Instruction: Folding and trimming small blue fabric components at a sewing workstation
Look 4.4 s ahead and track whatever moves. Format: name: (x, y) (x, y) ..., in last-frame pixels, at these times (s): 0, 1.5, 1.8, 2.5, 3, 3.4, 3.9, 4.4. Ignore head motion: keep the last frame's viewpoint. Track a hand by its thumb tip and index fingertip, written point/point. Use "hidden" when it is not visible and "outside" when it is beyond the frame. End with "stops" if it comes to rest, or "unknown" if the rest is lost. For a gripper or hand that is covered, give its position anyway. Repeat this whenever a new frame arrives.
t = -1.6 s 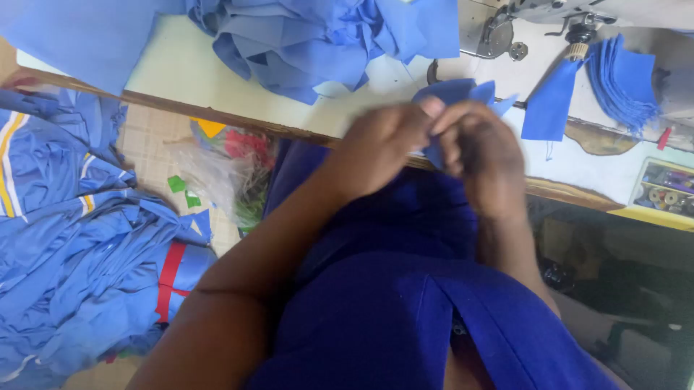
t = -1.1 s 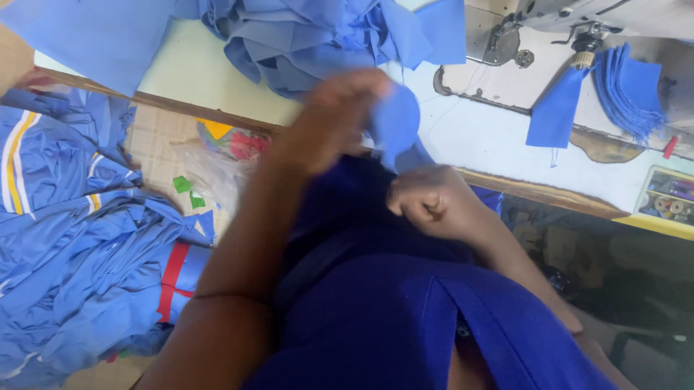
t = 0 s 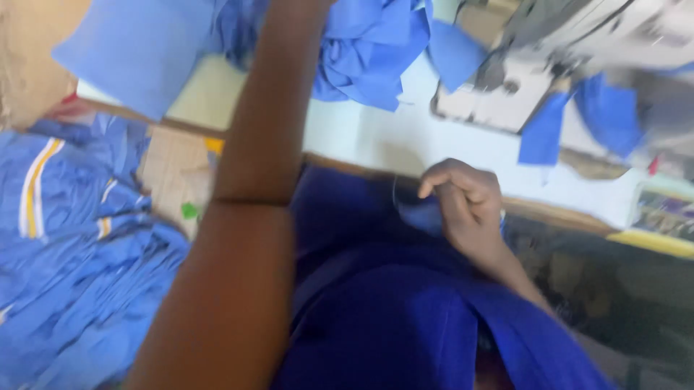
heap of blue fabric pieces: (347, 43) (336, 52) (336, 52) (336, 52) (336, 52) (336, 52) (336, 52) (327, 58)
curved triangular blue fabric piece: hidden hidden hidden (423, 133) (359, 147) (472, 169) (474, 158) (477, 158)
curved triangular blue fabric piece: hidden hidden (465, 213) (419, 220) (532, 198) (616, 182) stops
left hand: (457, 31)/(462, 50) (406, 84)/(403, 103) (387, 90)/(389, 119) (419, 125)/(429, 126) (382, 104)/(366, 124) (491, 143)/(484, 154) (433, 152)/(412, 153) (392, 101)/(406, 92)
right hand: (437, 171)/(419, 194) (426, 220)/(412, 224) (493, 136)/(474, 140) (434, 177)/(409, 170) (616, 203)/(597, 199) (547, 189)/(532, 146) (557, 129)/(552, 133) (564, 101)/(564, 102)

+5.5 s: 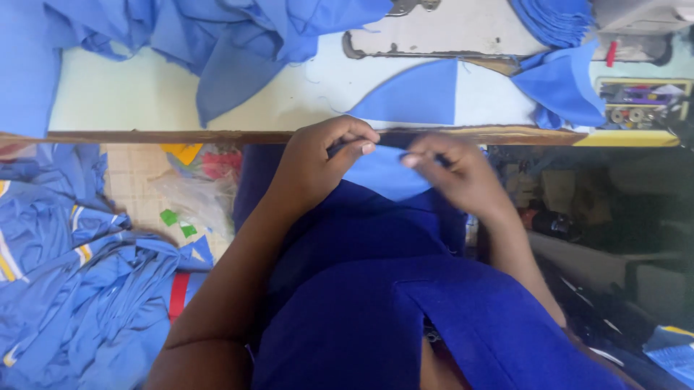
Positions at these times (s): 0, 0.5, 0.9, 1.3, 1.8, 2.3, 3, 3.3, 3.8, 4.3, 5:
curved triangular blue fabric piece: (388, 173) (424, 96) (421, 89) (419, 89) (419, 89) (419, 89) (419, 89) (419, 89) (419, 89) (419, 89) hidden
curved triangular blue fabric piece: (569, 87) (569, 87) (569, 87) (565, 81) (430, 120) (417, 136) (476, 146) (554, 132) (529, 196) (463, 176) (465, 131)
curved triangular blue fabric piece: hidden hidden hidden hidden (567, 81) (567, 81) (567, 81) (567, 81) (485, 103) (416, 155) (418, 91)
left hand: (373, 141)/(377, 136) (370, 100)/(366, 100) (358, 100)/(352, 98) (384, 103)/(394, 98) (429, 130)/(431, 129) (393, 126)/(399, 107) (424, 163)/(425, 160) (456, 179)/(449, 181) (467, 80)/(475, 65) (400, 131)/(403, 127) (371, 87)/(357, 88)
right hand: (408, 157)/(412, 158) (467, 60)/(472, 66) (475, 52)/(486, 51) (594, 77)/(599, 82) (477, 119)/(465, 102) (432, 116)/(428, 123) (534, 101)/(529, 114) (575, 89)/(587, 88) (545, 156)/(533, 159) (443, 137)/(447, 126) (459, 62)/(471, 67)

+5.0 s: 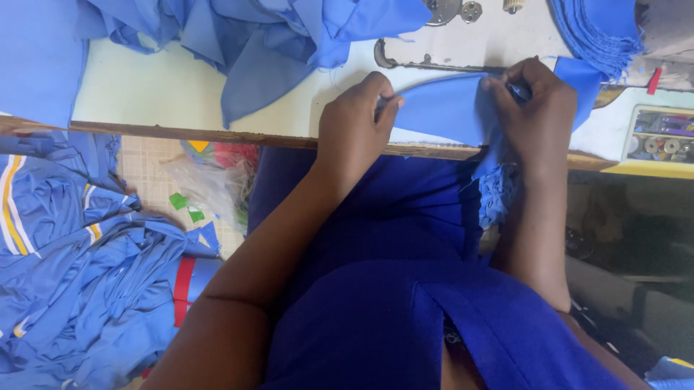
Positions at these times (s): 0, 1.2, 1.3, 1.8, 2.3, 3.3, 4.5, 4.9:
curved triangular blue fabric piece: (490, 152) (449, 136) (450, 115) (459, 101) stops
curved triangular blue fabric piece: (447, 108) (452, 87) (452, 87) hidden hidden hidden hidden hidden
curved triangular blue fabric piece: (580, 87) (580, 87) (580, 87) (578, 89) (459, 188) (369, 178) (473, 204) (407, 192)
curved triangular blue fabric piece: hidden hidden hidden hidden hidden hidden (404, 69) (475, 185)
left hand: (399, 101)/(385, 102) (407, 133)/(406, 131) (407, 115)/(402, 110) (388, 95)/(383, 87) (429, 175)/(446, 118) (391, 146)/(396, 132) (352, 85)/(364, 43) (408, 191)/(392, 188)
right hand: (491, 81)/(503, 87) (503, 101)/(501, 108) (505, 81)/(506, 94) (563, 102)/(585, 92) (495, 173)/(470, 179) (371, 180)/(376, 156) (524, 183)/(498, 124) (444, 174)/(449, 170)

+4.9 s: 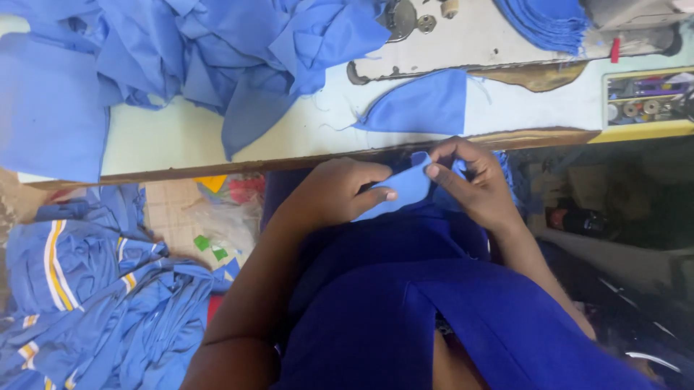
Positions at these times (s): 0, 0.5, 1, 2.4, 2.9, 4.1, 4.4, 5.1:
curved triangular blue fabric piece: (396, 190) (425, 117) (418, 104) hidden hidden hidden hidden hidden
curved triangular blue fabric piece: (458, 173) (486, 104) (474, 83) (393, 86) (348, 125) stops
curved triangular blue fabric piece: hidden hidden hidden (352, 30) (375, 44) (489, 123) (435, 107) (414, 168)
curved triangular blue fabric piece: hidden hidden hidden hidden hidden (329, 46) (330, 38) (436, 187)
left hand: (395, 188)/(382, 189) (382, 115)/(383, 107) (372, 111)/(366, 98) (362, 78)/(350, 64) (357, 58)/(343, 48) (381, 128)/(382, 118) (311, 72)/(320, 82) (426, 148)/(427, 120)
right hand: (426, 168)/(431, 163) (460, 106)/(487, 95) (478, 70)/(497, 63) (452, 66)/(461, 59) (440, 84)/(448, 89) (521, 76)/(511, 89) (462, 118)/(448, 111) (423, 163)/(439, 179)

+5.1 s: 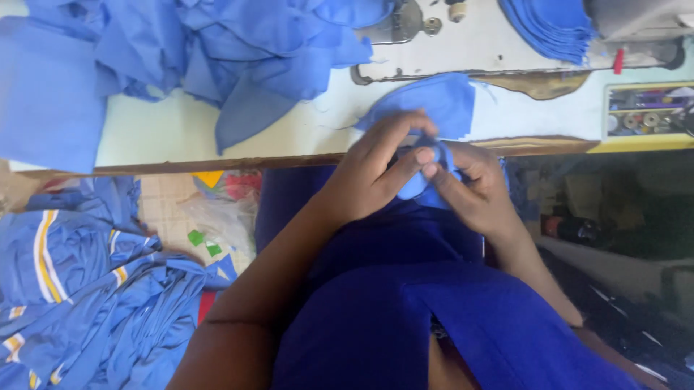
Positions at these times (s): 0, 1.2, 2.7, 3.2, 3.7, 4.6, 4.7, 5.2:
curved triangular blue fabric piece: (418, 173) (419, 107) hidden hidden hidden hidden hidden hidden
curved triangular blue fabric piece: (439, 193) (447, 147) (418, 104) (408, 105) (408, 105) hidden hidden hidden
curved triangular blue fabric piece: (249, 112) (249, 112) (249, 112) (324, 79) (405, 185) (417, 105) stops
curved triangular blue fabric piece: hidden hidden hidden hidden hidden (337, 112) (314, 99) (417, 168)
left hand: (431, 153)/(433, 126) (380, 110)/(376, 97) (387, 104)/(379, 103) (330, 87)/(331, 86) (418, 149)/(422, 139) (331, 82)/(325, 90) (315, 80)/(303, 79) (411, 169)/(407, 145)
right hand: (426, 168)/(441, 186) (454, 99)/(470, 114) (450, 74)/(461, 71) (444, 105)/(466, 73) (426, 149)/(427, 149) (464, 74)/(478, 58) (465, 76)/(478, 58) (437, 135)/(454, 133)

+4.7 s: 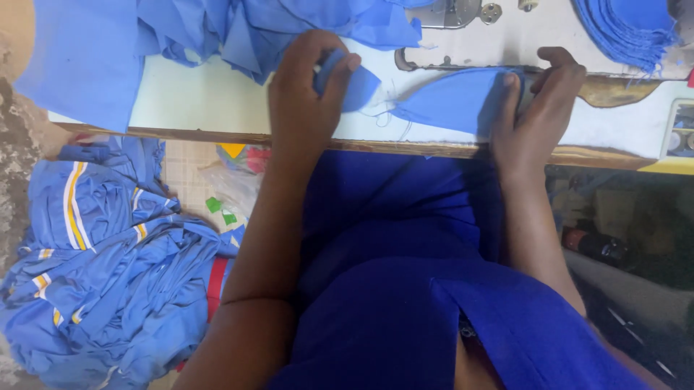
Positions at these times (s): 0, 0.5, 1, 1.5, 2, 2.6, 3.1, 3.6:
curved triangular blue fabric piece: (352, 83) (451, 168) (472, 109) (465, 101) (465, 101) (465, 101) (465, 101) hidden
curved triangular blue fabric piece: hidden hidden hidden hidden hidden (418, 166) (463, 159) (453, 101)
small folded blue fabric piece: hidden hidden (386, 26) outside (384, 51) stops
left hand: (356, 63)/(344, 61) (444, 169)/(443, 143) (424, 107)/(420, 112) (396, 14)/(397, 15) outside (410, 135)/(425, 130) (430, 147)/(438, 140) (418, 87)/(405, 77)
right hand: (518, 75)/(535, 56) (477, 136)/(495, 136) (530, 79)/(531, 84) (527, 64)/(544, 54) (535, 108)/(553, 86) (450, 173)/(451, 185) (492, 137)/(498, 135) (497, 75)/(513, 66)

